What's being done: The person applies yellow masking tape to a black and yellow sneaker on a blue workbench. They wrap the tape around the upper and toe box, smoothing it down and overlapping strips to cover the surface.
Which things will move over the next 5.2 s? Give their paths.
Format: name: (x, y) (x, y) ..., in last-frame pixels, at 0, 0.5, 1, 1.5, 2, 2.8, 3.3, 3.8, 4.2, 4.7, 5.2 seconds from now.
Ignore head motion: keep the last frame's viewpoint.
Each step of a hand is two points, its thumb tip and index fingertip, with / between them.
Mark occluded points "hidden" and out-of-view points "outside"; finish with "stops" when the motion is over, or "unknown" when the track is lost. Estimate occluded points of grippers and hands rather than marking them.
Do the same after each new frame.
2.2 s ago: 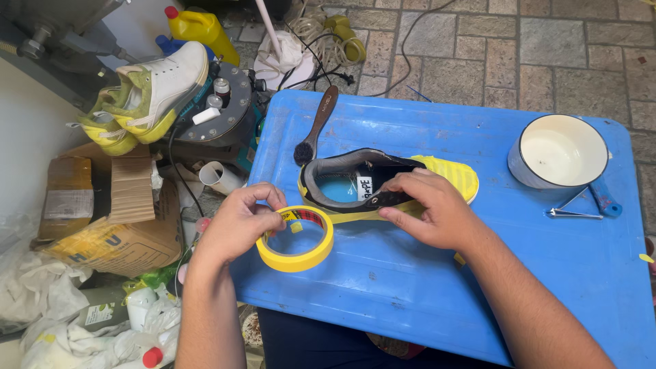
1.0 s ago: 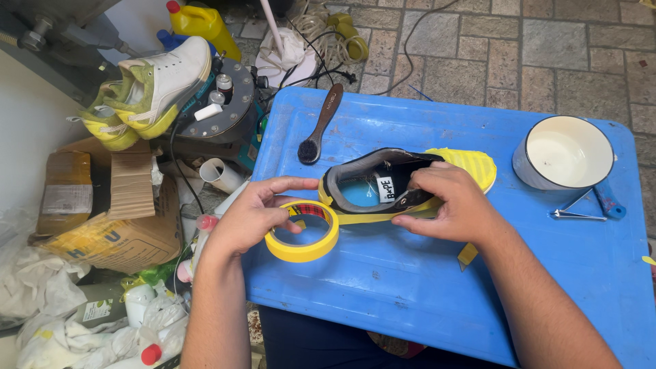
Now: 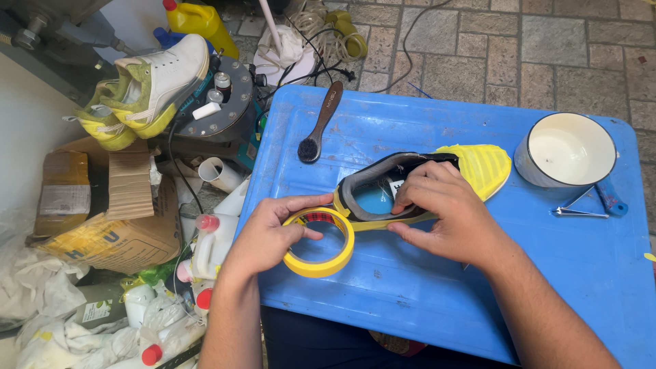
black sneaker covered in yellow tape: (422, 186) (428, 186) (425, 189) (427, 189) (426, 189) (425, 183) (430, 176) (435, 173) (441, 169) (440, 169) (429, 161)
roll of yellow masking tape: (318, 242) (334, 256) (324, 255) (312, 243) (310, 220) (347, 248) (355, 254) (381, 227) (383, 216) (393, 204) (409, 217)
left hand: (310, 235)/(330, 198) (309, 245)/(340, 207) (299, 249)/(331, 212) (285, 239)/(314, 201) (284, 214)/(312, 184) (323, 243)/(356, 211) (360, 235)/(366, 225) (363, 211)/(403, 177) (357, 208)/(407, 180) (367, 199)/(411, 167) (379, 211)/(419, 175)
right hand: (397, 232)/(401, 211) (381, 242)/(388, 220) (388, 241)/(391, 227) (394, 245)/(398, 230) (384, 254)/(403, 234) (410, 263)/(419, 244) (410, 258)/(414, 220) (443, 268)/(450, 232) (441, 267)/(454, 232) (456, 253)/(474, 233) (473, 235)/(474, 214)

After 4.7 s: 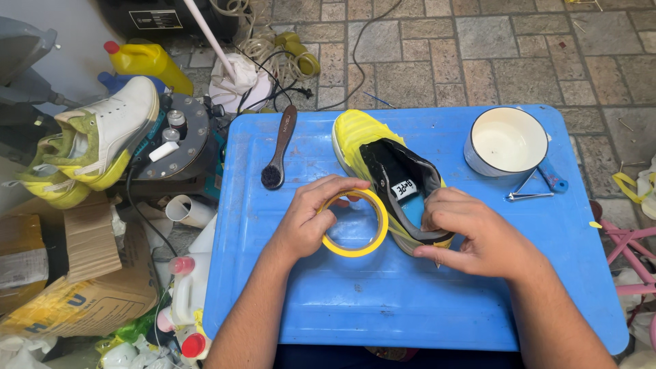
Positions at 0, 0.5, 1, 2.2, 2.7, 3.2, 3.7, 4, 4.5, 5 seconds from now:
black sneaker covered in yellow tape: (392, 181) (380, 176) (377, 174) (382, 180) (383, 183) (386, 187) (383, 189) (386, 186) (393, 201) (392, 203)
roll of yellow masking tape: (353, 221) (370, 232) (367, 232) (345, 220) (323, 200) (328, 195) (327, 197) (329, 198) (334, 211) (317, 205)
left hand: (327, 221)/(364, 183) (341, 230)/(373, 190) (342, 224)/(373, 206) (327, 209)/(335, 211) (299, 188)/(308, 183) (300, 189)/(309, 183) (300, 194)/(311, 186) (305, 197)/(328, 182) (323, 248)/(305, 222) (314, 229)/(288, 213)
right hand: (418, 259)/(432, 237) (431, 240)/(428, 220) (417, 234)/(412, 204) (418, 230)/(429, 213) (421, 231)/(435, 215) (433, 231)/(446, 215) (411, 234)/(433, 168) (391, 215)/(383, 186) (409, 205)/(397, 191) (400, 199)/(392, 186)

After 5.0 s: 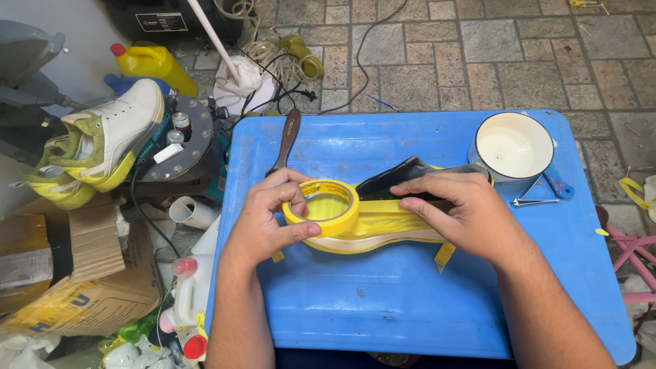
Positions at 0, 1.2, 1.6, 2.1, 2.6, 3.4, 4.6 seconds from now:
black sneaker covered in yellow tape: (398, 207) (395, 209) (395, 211) (392, 207) (395, 197) (394, 197) (390, 180)
roll of yellow masking tape: (322, 208) (305, 222) (304, 228) (303, 228) (318, 217) stops
small blade wrapped in yellow tape: (444, 255) (444, 255) (444, 255) (444, 255) (444, 255) (444, 255) (428, 257)
left hand: (319, 233)/(293, 216) (330, 235)/(344, 213) (329, 246)/(343, 224) (333, 251)/(341, 230) (373, 225)/(354, 224) (376, 229)/(380, 196) (352, 227)/(340, 208)
right hand: (405, 203)/(398, 190) (395, 211)/(393, 184) (397, 214)/(394, 188) (391, 215)/(388, 196) (389, 220)/(393, 196) (416, 221)/(403, 189) (432, 266)/(439, 259)

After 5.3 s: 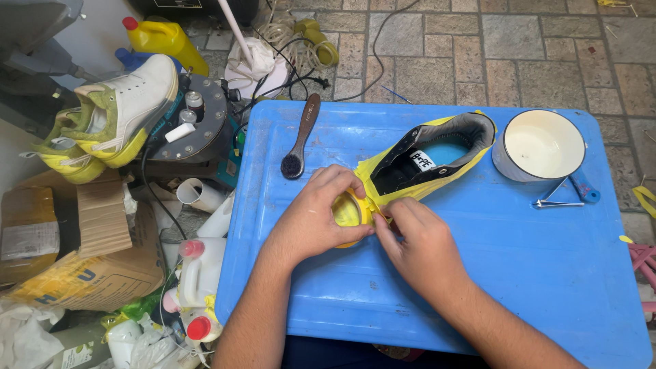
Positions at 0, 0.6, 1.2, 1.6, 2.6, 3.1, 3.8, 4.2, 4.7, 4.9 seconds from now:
black sneaker covered in yellow tape: (414, 170) (412, 171) (409, 174) (409, 174) (415, 173) (414, 182) (413, 193) (417, 195) (417, 196) (415, 200)
roll of yellow masking tape: (343, 213) (341, 209) (279, 209) stops
small blade wrapped in yellow tape: (379, 213) (385, 221) (439, 259) (446, 251) stops
left hand: (369, 230)/(358, 193) (369, 233)/(353, 196) (307, 209)/(289, 183) (359, 194)/(347, 174) (375, 198)/(363, 181) (388, 217)/(374, 199) (404, 219)/(371, 160) (417, 210)/(376, 152) (410, 199)/(370, 153) (413, 203)/(372, 154)
right hand: (376, 221)/(388, 217) (381, 227)/(389, 220) (444, 263)/(437, 250) (450, 189)/(464, 163) (413, 177)/(421, 151) (420, 166)/(418, 138) (451, 165)/(475, 120) (445, 184)/(461, 142) (436, 188)/(456, 145) (434, 197)/(457, 153)

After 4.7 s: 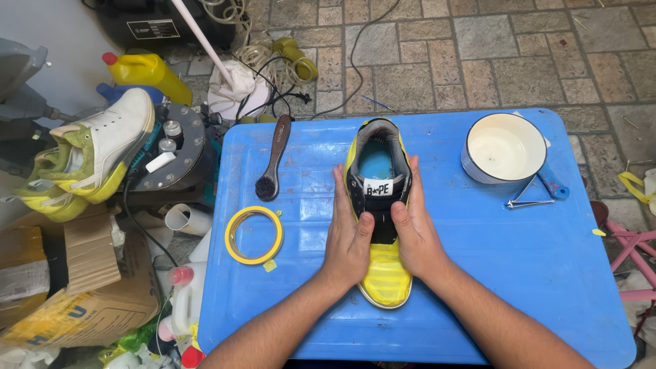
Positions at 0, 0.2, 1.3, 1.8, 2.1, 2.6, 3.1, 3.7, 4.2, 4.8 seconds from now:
black sneaker covered in yellow tape: (380, 211) (379, 216) (377, 217) (379, 214) (381, 212) (381, 201) (368, 198) stops
roll of yellow masking tape: (253, 235) (253, 235) (253, 235) (253, 235) (253, 235) (253, 235) (250, 231) (356, 251) (400, 234) (407, 227)
left hand: (370, 216)/(334, 172) (373, 220)/(336, 172) (360, 156)/(350, 153) (325, 145)/(328, 129) (341, 178)/(335, 143) (419, 218)/(366, 146) (291, 237)/(268, 223) (323, 275)/(321, 214) (349, 241)/(356, 215) (356, 213)/(354, 210)
right hand: (396, 203)/(416, 157) (394, 212)/(417, 165) (419, 189)/(404, 158) (427, 182)/(423, 143) (402, 207)/(418, 157) (396, 199)/(413, 146) (404, 200)/(421, 174) (371, 308)/(367, 260) (397, 236)/(427, 223) (392, 217)/(402, 203)

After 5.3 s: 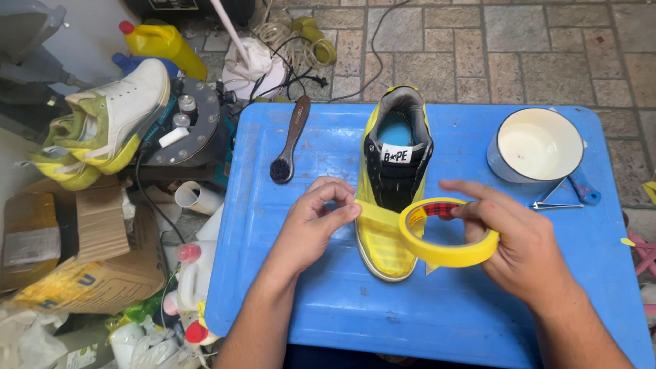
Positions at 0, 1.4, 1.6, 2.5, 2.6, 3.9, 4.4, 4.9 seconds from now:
roll of yellow masking tape: (448, 232) (434, 242) (431, 249) (437, 245) (441, 242) (468, 217) (467, 215) (481, 215)
left hand: (357, 209)/(353, 209) (354, 206)/(350, 209) (356, 207)/(347, 208) (381, 224)/(391, 199) (387, 235)/(384, 203) (407, 221)/(386, 204) (429, 220)/(395, 196) (466, 227)/(468, 209)
right hand: (468, 215)/(462, 213) (436, 236)/(463, 234) (435, 238)/(454, 234) (441, 224)/(453, 219) (445, 223)/(455, 220) (472, 218)/(482, 214) (474, 227)/(470, 201) (487, 243)/(514, 213)

